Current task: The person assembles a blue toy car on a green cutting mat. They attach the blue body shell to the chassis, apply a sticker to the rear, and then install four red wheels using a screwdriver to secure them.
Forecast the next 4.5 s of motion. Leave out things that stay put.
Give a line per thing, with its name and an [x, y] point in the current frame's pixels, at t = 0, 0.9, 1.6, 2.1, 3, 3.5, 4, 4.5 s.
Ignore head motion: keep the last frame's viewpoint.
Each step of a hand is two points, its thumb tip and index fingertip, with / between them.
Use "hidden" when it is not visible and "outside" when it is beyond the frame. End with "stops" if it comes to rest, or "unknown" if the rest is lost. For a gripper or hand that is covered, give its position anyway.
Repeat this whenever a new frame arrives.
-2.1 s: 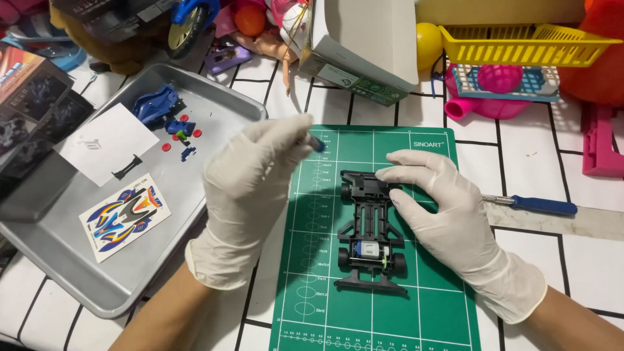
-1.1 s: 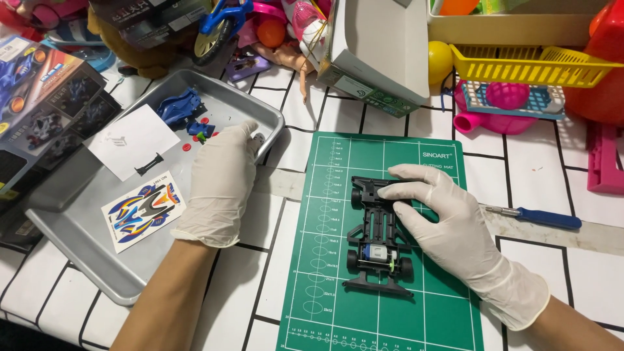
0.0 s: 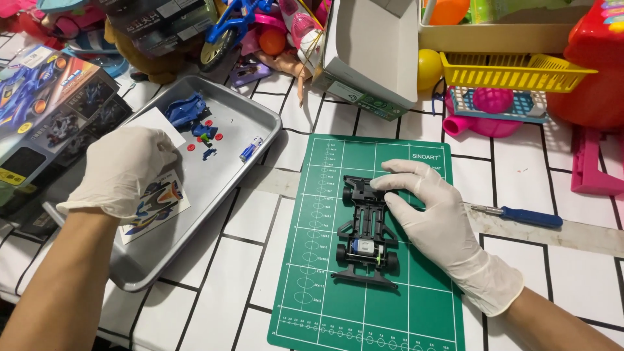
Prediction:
black plastic clip: [225, 169] [372, 185] [367, 200] [360, 207] [362, 211] [366, 215] stops
left hand: [169, 157]/[169, 157] [363, 185]/[361, 176] [359, 204]/[359, 194] [338, 183]/[343, 171] [346, 227]/[374, 193] [342, 227]/[368, 212] stops
right hand: [390, 197]/[376, 187] [382, 209]/[386, 187] [382, 213]/[384, 203] [378, 216]/[373, 211] [377, 215]/[370, 214] [383, 216]/[374, 217] stops

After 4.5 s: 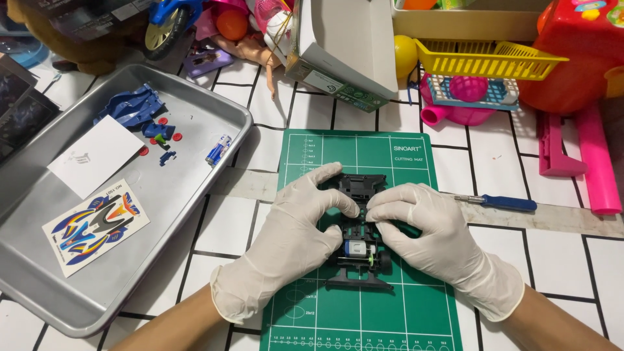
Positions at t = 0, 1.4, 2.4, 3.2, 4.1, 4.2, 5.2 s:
blue car body shell: [132, 106] [132, 106] [132, 106] [132, 106] [134, 113] [132, 114] [377, 217]
white paper card: [96, 156] hidden hidden [52, 174] [110, 220] stops
left hand: [329, 230]/[355, 216] [140, 143]/[154, 117] [146, 151]/[157, 127] [42, 146]/[69, 140] [120, 116]/[116, 97] [114, 105]/[114, 96] [357, 202]/[363, 181]
right hand: [377, 216]/[371, 219] [387, 212]/[376, 213] [386, 211]/[376, 212] [385, 211]/[375, 212] [385, 209]/[376, 210] [385, 209]/[376, 209] [393, 241]/[384, 173]

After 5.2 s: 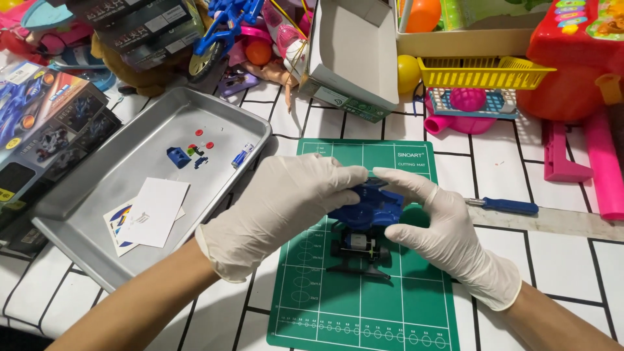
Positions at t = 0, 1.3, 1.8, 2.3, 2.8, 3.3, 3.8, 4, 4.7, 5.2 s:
blue car body shell: [369, 206] [377, 195] [382, 181] [376, 185] [368, 189] [373, 191] [366, 189] [365, 187] [373, 190] [363, 190]
small blue plastic piece: [201, 162] hidden [328, 178] [329, 183] [333, 191] [326, 190] [323, 189] [327, 187] [326, 182] [326, 190]
left hand: [355, 195]/[360, 177] [199, 154]/[210, 148] [336, 193]/[340, 158] [331, 197]/[335, 163] [330, 206]/[339, 172] [333, 203]/[335, 163] [330, 203]/[328, 175] [330, 201]/[327, 173] [324, 190]/[331, 165] [324, 192]/[333, 171]
right hand: [385, 229]/[381, 173] [395, 194]/[379, 177] [399, 187]/[385, 168] [398, 192]/[382, 174] [392, 211]/[387, 177] [389, 213]/[385, 176] stops

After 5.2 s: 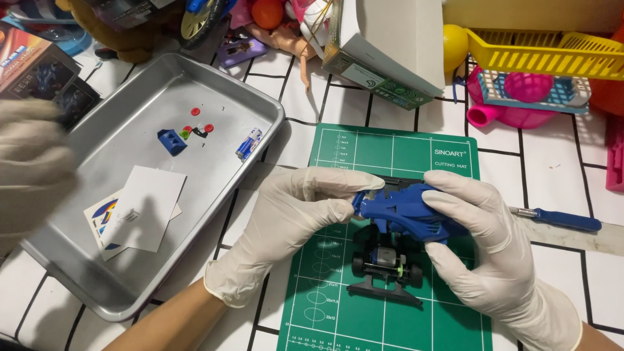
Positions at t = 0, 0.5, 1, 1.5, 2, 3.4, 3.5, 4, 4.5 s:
blue car body shell: [409, 212] [405, 209] [406, 208] [406, 209] [406, 209] [402, 210] [402, 210] [399, 220] [400, 218]
left hand: [358, 209]/[369, 182] [358, 213]/[369, 183] [365, 213]/[377, 185] [367, 218]/[379, 187] [365, 220]/[374, 186] [362, 220]/[369, 190] [364, 220]/[370, 190] [362, 228]/[362, 203] [362, 219]/[369, 192]
right hand: [429, 238]/[430, 197] [417, 235]/[422, 199] [418, 228]/[424, 202] [416, 230]/[425, 204] [418, 231]/[425, 204] [415, 229]/[419, 204] [415, 228]/[419, 205] [407, 239]/[410, 212] [411, 248]/[416, 207]

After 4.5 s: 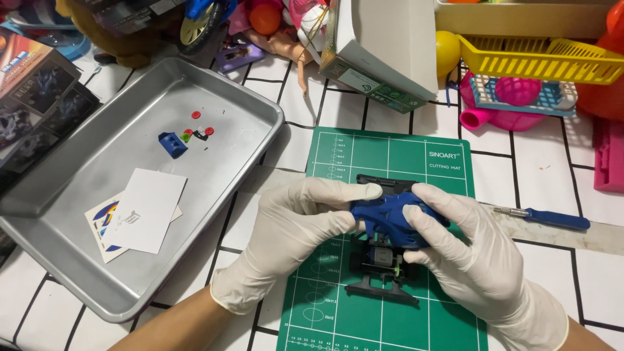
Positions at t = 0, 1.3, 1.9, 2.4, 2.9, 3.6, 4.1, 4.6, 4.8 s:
blue car body shell: [396, 218] [397, 220] [385, 235] [379, 249] [379, 247] [368, 252] [372, 254] [412, 215] [431, 191]
left hand: [359, 220]/[366, 193] [360, 222]/[367, 200] [360, 211]/[367, 177] [355, 202]/[370, 182] [359, 203]/[376, 178] [360, 202]/[377, 184] [360, 203]/[377, 185] [362, 215]/[360, 167] [371, 230]/[350, 167]
right hand: [407, 248]/[410, 208] [403, 248]/[409, 214] [405, 294]/[406, 225] [395, 313]/[403, 229] [385, 307]/[404, 220] [385, 304]/[386, 234] [382, 307]/[386, 238] [422, 269]/[430, 189] [446, 243]/[454, 162]

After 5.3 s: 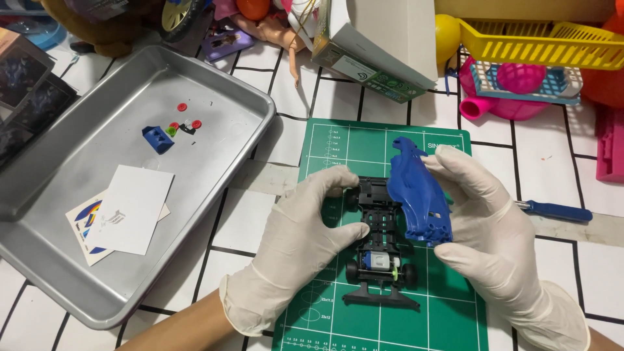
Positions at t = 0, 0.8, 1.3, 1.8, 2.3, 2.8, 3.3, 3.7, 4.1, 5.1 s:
blue car body shell: [418, 193] [397, 216] [366, 232] [366, 232] [362, 232] [362, 233] [365, 228] [369, 219] [369, 217] [374, 207]
black toy car chassis: [380, 240] [364, 227] [362, 220] [362, 224] [361, 221] [359, 224] [362, 224] [367, 222] [367, 221] [371, 213]
left hand: [365, 229]/[351, 178] [354, 193]/[347, 166] [342, 186]/[340, 177] [345, 203]/[348, 174] [346, 200]/[347, 176] [348, 195]/[345, 187] [350, 189]/[347, 185] [369, 227]/[364, 182] [374, 240]/[366, 176] [374, 247]/[333, 130]
right hand: [442, 249]/[446, 154] [410, 279]/[416, 195] [373, 279]/[378, 226] [375, 260]/[376, 237] [371, 270]/[372, 233] [371, 275]/[377, 228] [374, 274]/[385, 214] [383, 268]/[387, 203] [387, 266]/[386, 202] [394, 252]/[393, 191]

